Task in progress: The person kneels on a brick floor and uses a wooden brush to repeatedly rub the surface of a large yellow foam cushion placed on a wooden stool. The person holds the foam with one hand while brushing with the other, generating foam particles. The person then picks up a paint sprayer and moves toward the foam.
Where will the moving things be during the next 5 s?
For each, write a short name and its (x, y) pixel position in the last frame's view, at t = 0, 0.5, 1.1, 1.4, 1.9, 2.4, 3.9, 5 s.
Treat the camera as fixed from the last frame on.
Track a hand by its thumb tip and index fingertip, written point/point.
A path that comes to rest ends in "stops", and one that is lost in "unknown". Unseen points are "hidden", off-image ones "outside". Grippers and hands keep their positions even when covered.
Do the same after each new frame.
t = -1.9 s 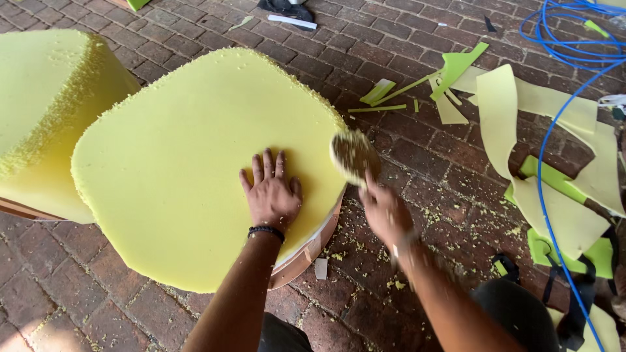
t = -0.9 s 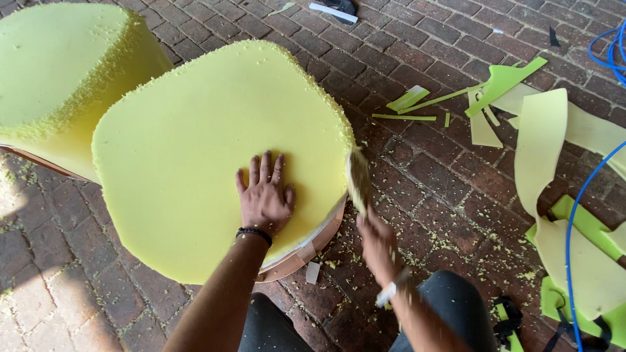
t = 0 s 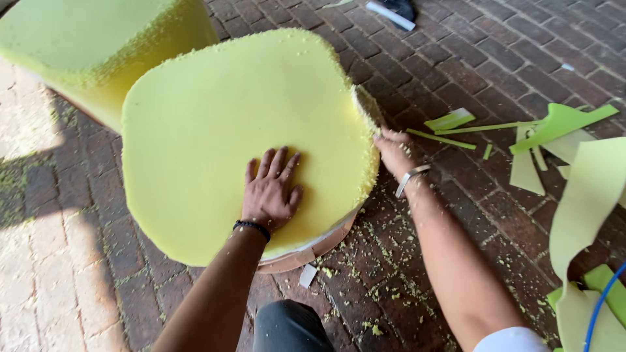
wooden paddle brush: (369, 110) (366, 133) (374, 200) (378, 156) (408, 195) (394, 177) (380, 208) (389, 192)
wooden stool topped with yellow foam: (248, 147) (239, 146) (238, 144) (241, 159) (263, 143) (268, 134) (273, 134) (268, 133)
left hand: (296, 189)/(293, 153) (296, 183)/(288, 147) (296, 181)/(289, 145) (310, 236)/(294, 178) (340, 221)/(337, 170) (336, 199)/(340, 163) (323, 186)/(325, 153) (326, 185)/(327, 150)
right hand: (374, 137)/(377, 129) (373, 167)/(378, 154) (384, 231)/(387, 215) (378, 185)/(388, 170) (404, 237)/(416, 217) (393, 213)/(403, 191) (369, 245)/(388, 223) (390, 227)/(406, 201)

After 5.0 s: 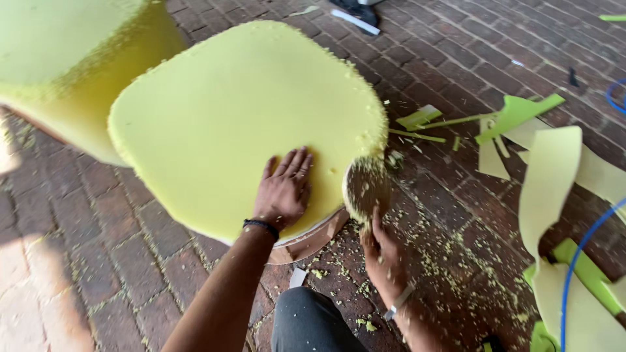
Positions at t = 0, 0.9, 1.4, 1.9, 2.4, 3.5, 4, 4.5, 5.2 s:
wooden paddle brush: (367, 193) (384, 140) (361, 204) (356, 203) (377, 191) (379, 179) (388, 122) (390, 202) (405, 179)
wooden stool topped with yellow foam: (249, 135) (244, 137) (244, 138) (242, 142) (241, 138) (247, 138) (246, 142) (254, 137) (292, 123)
left hand: (308, 186)/(308, 152) (307, 187)/(307, 154) (306, 186)/(307, 153) (305, 182)/(306, 151) (309, 187)/(308, 155) (314, 193)/(309, 161) (313, 196)/(308, 162) (243, 248)/(257, 192) (355, 179)/(341, 137)
right hand: (369, 226)/(383, 201) (384, 175)/(394, 161) (353, 238)/(370, 213) (352, 242)/(367, 218) (374, 224)/(382, 207) (375, 212)/(386, 191) (389, 152)/(393, 146) (384, 245)/(401, 221) (401, 220)/(419, 197)

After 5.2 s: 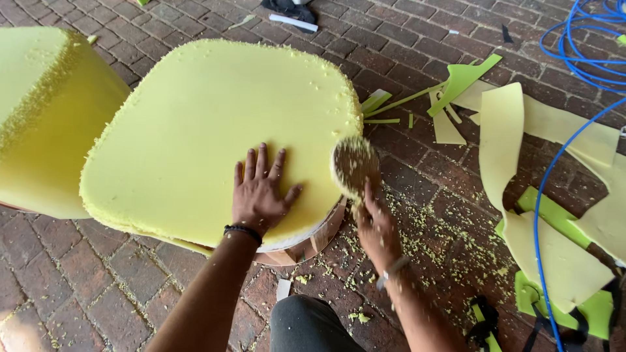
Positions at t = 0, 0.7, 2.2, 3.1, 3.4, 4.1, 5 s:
wooden paddle brush: (355, 171) (356, 131) (353, 162) (357, 150) (357, 144) (348, 179) (353, 135)
wooden stool topped with yellow foam: (225, 147) (219, 150) (216, 146) (217, 148) (213, 153) (205, 155) (206, 151)
left hand: (303, 184)/(280, 147) (304, 171)/(281, 138) (306, 165)/(281, 134) (304, 169)/(280, 137) (303, 171)/(278, 139) (303, 169)/(277, 136) (300, 166)/(274, 135)
right hand: (361, 211)/(372, 184) (361, 160)/(372, 142) (359, 201)/(349, 184) (351, 184)/(351, 181) (356, 173)/(359, 164) (356, 213)/(360, 190) (357, 167)/(360, 166)

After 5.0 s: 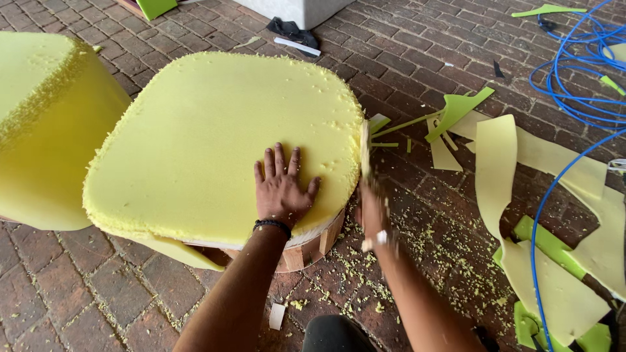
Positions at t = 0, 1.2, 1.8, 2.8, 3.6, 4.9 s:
wooden paddle brush: (366, 153) (371, 161) (415, 212) (385, 142) (372, 159) (366, 205)
wooden stool topped with yellow foam: (227, 154) (228, 154) (250, 151) (252, 149) (244, 151) (245, 146)
left hand: (317, 176)/(293, 145) (308, 223)/(305, 169) (327, 216)/(340, 176) (290, 187)/(280, 151) stops
right hand: (369, 183)/(369, 182) (372, 193)/(370, 197) (411, 246)/(402, 247) (385, 177)/(396, 164) (378, 198)/(385, 175) (356, 238)/(354, 233)

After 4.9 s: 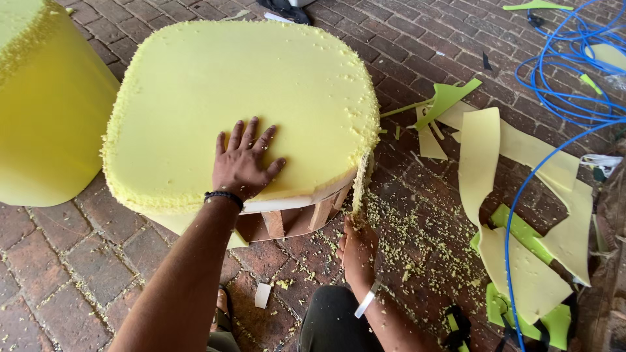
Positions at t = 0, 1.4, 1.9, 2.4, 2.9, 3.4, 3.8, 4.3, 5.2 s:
wooden paddle brush: (361, 184) (368, 169) (368, 172) (368, 176) (379, 192) (405, 181) (397, 192) (387, 214) (379, 232)
right hand: (351, 216)/(348, 211) (358, 204)/(371, 198) (358, 202)/(357, 199) (360, 202)/(357, 201) (379, 205)/(373, 211) (372, 192)/(366, 197) (383, 203)/(380, 200) (362, 211)/(352, 221) (362, 250)/(364, 256)

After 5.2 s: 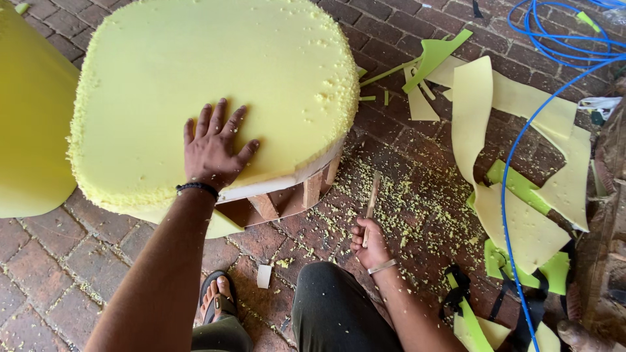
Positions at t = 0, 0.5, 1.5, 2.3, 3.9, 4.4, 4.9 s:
wooden paddle brush: (373, 198) (354, 28) (285, 29) (287, 38) (286, 39) (283, 49) (268, 48)
wooden stool topped with yellow foam: (215, 106) (212, 105) (211, 96) (195, 122) stops
left hand: (258, 142)/(242, 106) (257, 142)/(238, 110) (172, 113)/(143, 91) outside/(81, 291) unknown
right hand: (357, 219)/(360, 224) (314, 85)/(314, 88) (279, 93)/(279, 94) (280, 104)/(282, 98) (282, 108)/(285, 99) (283, 110)/(285, 101) (280, 94)/(282, 103)

